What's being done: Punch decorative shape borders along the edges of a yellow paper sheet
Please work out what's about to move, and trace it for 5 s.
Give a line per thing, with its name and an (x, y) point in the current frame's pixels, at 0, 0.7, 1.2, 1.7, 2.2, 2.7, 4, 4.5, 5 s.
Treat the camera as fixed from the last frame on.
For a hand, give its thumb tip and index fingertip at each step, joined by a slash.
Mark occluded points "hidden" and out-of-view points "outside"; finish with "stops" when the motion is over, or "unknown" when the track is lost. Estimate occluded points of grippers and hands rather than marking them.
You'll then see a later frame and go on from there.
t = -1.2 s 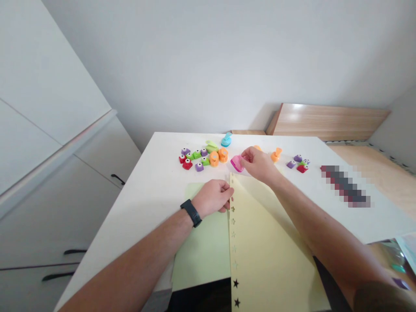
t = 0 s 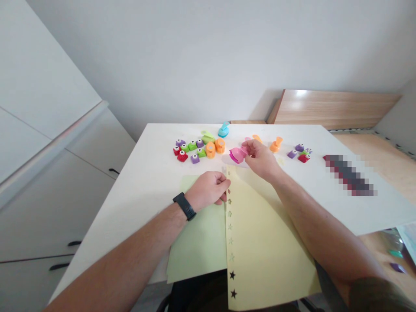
pink lever craft punch: (238, 155) (235, 159) (236, 160) (236, 159) (236, 160) (235, 167) stops
left hand: (233, 183)/(229, 188) (233, 183)/(230, 189) (232, 182)/(230, 189) (232, 182)/(230, 189) (233, 182)/(230, 189) (232, 182)/(229, 188) (230, 184)/(226, 176) stops
right hand: (245, 156)/(242, 147) (248, 158)/(237, 156) (250, 157)/(238, 157) (249, 157)/(238, 157) (248, 158)/(237, 159) (246, 162)/(234, 165) (236, 164)/(233, 158) (236, 168)/(231, 158) (237, 167)/(230, 157)

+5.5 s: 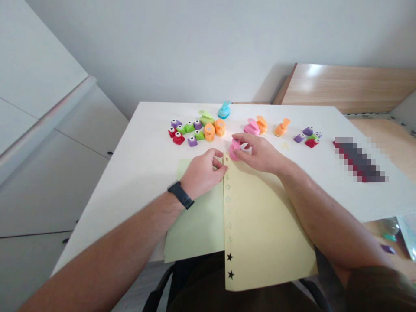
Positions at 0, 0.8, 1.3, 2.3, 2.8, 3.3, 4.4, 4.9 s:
left hand: (228, 168)/(225, 159) (227, 167)/(224, 159) (223, 160)/(224, 152) (246, 126)/(236, 134) (245, 136)/(239, 138) (245, 135)/(238, 140) (228, 158)/(223, 154) (225, 160)/(223, 152)
right hand: (238, 151)/(230, 141) (238, 149)/(231, 141) (238, 146)/(230, 139) (257, 127)/(250, 130) (254, 130)/(248, 133) (255, 130)/(249, 133) (234, 151)/(233, 142) (240, 148)/(240, 141)

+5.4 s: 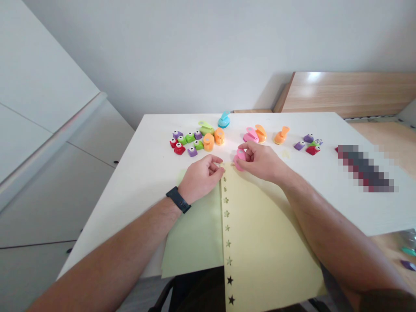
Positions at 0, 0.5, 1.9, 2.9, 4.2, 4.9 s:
right hand: (239, 161)/(240, 153) (241, 154)/(239, 153) (240, 149)/(244, 158) (238, 149)/(243, 158) (237, 146)/(241, 153) (239, 151)/(238, 151)

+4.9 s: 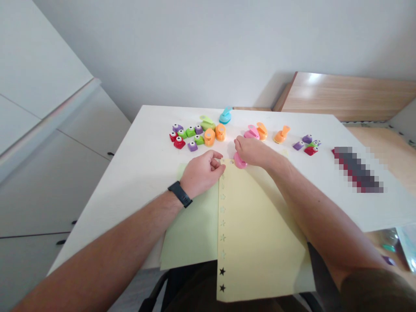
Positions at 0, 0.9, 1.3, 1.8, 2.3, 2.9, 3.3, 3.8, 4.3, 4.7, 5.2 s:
yellow paper sheet: (260, 230) (253, 231) (250, 231) (248, 231) (249, 230) (249, 230) (248, 230) (246, 232) (246, 234) stops
right hand: (240, 148)/(238, 148) (238, 150)/(237, 150) (238, 148)/(236, 150) (231, 142)/(237, 146) (230, 142)/(236, 145) (231, 142)/(235, 144) (233, 144)/(235, 145) (240, 130)/(238, 146) (245, 157)/(245, 153) (248, 157)/(249, 153) (246, 160)/(246, 157)

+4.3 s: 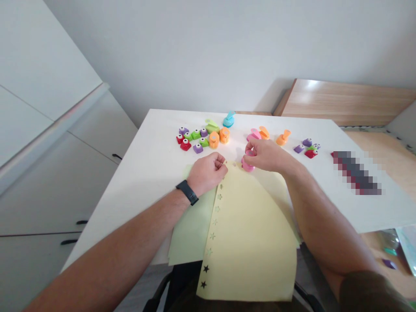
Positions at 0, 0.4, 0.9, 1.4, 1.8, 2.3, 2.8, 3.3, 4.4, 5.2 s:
right hand: (249, 158)/(248, 155) (251, 158)/(252, 155) (249, 161)/(249, 158) (248, 162)/(249, 159) (245, 162)/(246, 158) (245, 160)/(246, 158) (237, 150)/(246, 154) (238, 148)/(245, 160) (240, 149)/(238, 149) (240, 152)/(239, 152)

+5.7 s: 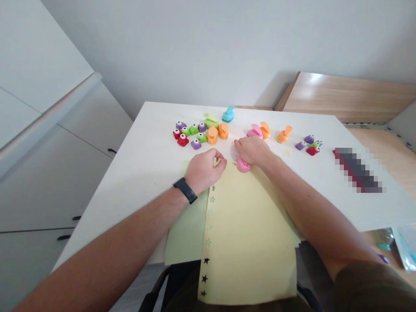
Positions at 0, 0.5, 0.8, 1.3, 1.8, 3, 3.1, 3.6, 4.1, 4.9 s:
pink lever craft punch: (243, 165) (243, 163) (245, 163) (251, 163) stops
right hand: (239, 147)/(240, 148) (240, 131)/(242, 149) (241, 152)/(246, 153) (250, 152)/(253, 154) (251, 152)/(253, 156) (244, 141)/(246, 148) (244, 144)/(245, 148) (246, 150)/(245, 150) (244, 149)/(246, 151) (245, 147)/(254, 153)

